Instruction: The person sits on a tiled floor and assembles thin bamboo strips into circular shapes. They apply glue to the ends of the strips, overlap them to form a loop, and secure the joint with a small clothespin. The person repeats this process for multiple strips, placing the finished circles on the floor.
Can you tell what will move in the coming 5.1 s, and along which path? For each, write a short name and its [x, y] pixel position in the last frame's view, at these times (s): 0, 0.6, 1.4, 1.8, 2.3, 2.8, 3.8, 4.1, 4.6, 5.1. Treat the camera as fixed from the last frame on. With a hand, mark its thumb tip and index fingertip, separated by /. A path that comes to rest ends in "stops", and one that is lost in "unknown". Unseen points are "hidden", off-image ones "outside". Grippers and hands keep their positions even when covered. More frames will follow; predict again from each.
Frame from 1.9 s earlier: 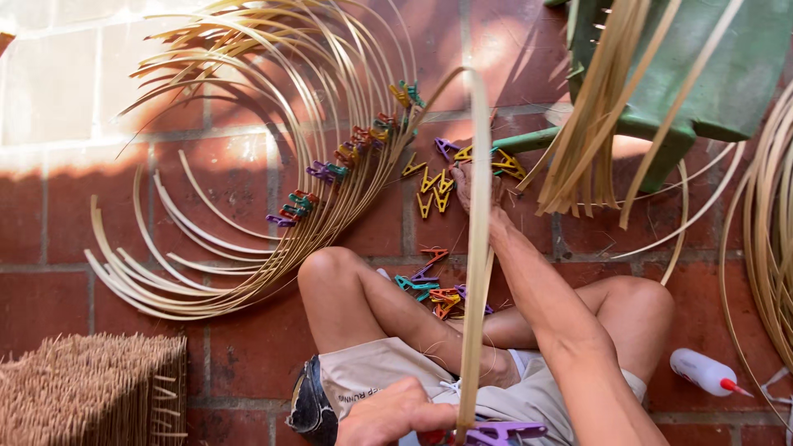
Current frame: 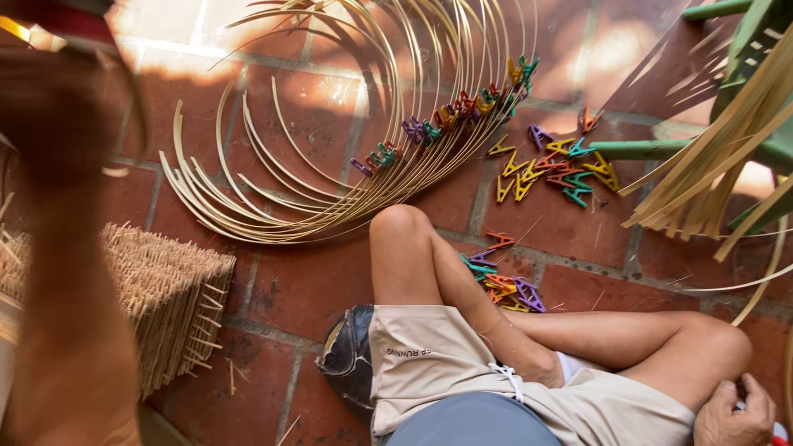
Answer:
glued curved bamboo strip: [134, 99] [369, 131] hidden hidden hidden hidden hidden hidden hidden hidden
single flat bamboo strip: [756, 217] [756, 217] outside outside outside outside outside outside stops
long overlapped bamboo strips: hidden hidden hidden hidden hidden hidden hidden outside outside [511, 115]
left hand: [137, 39]/[128, 57] [347, 189]/[345, 186] [436, 261]/[453, 263] [439, 263]/[454, 259] [588, 183]/[613, 190] [505, 257]/[519, 256] [499, 289]/[511, 275] [499, 283]/[509, 272] [525, 174]/[553, 177] outside
right hand: [729, 390]/[743, 380] [722, 398]/[735, 391] [719, 215]/[724, 217] [712, 187]/[710, 189] [718, 341]/[725, 339] [757, 205]/[753, 212] [721, 165]/[719, 175] [719, 141]/[724, 139] [691, 255]/[703, 249] [553, 324]/[562, 319]

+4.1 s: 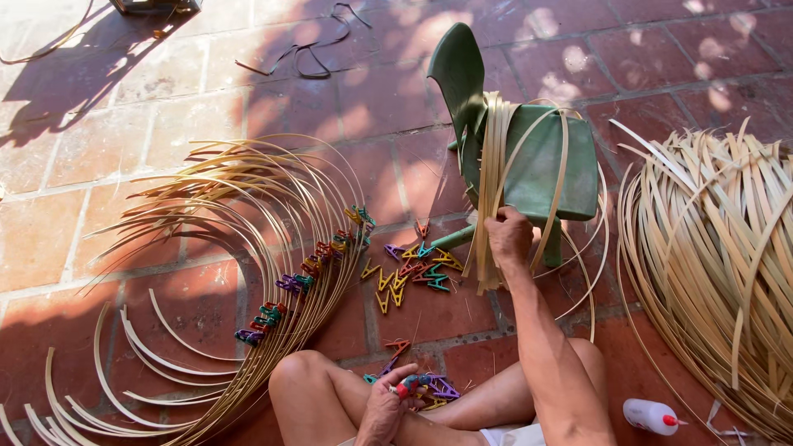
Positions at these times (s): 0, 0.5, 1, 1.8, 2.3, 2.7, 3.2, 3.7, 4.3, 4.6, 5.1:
long overlapped bamboo strips: [498, 167] [495, 126] [334, 250] [312, 289] [430, 272] [435, 264] [451, 272] [481, 290] [433, 339] [438, 317] [458, 315]
left hand: [410, 380]/[416, 366] [374, 283]/[395, 277] [243, 126]/[263, 127] [265, 301]/[293, 266] [410, 440]/[400, 389] [423, 440]/[415, 393] outside/[428, 405] outside/[463, 428] outside/[480, 427] outside/[492, 444] outside
right hand: [488, 215]/[491, 213] [491, 295]/[496, 288] [461, 394]/[464, 386] [469, 348]/[466, 338] [426, 300]/[420, 288] [434, 319]/[427, 307] [446, 341]/[444, 328] [474, 413]/[465, 359] outside/[508, 444] outside outside

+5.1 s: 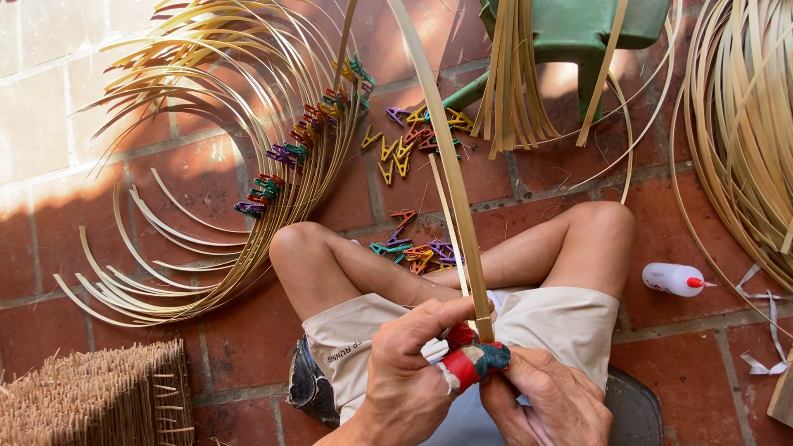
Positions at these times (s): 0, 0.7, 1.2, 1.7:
long overlapped bamboo strips: [447, 155] [457, 162] [406, 168] [460, 159]
white glue bottle with red nozzle: [673, 279] [673, 279] [673, 279] [692, 253]
left hand: [492, 359]/[483, 304] [495, 356]/[490, 307] [459, 374]/[457, 319] [491, 356]/[488, 296]
right hand: [489, 361]/[498, 351] [489, 356]/[504, 339] [660, 304]/[705, 310] [675, 260]/[725, 248]

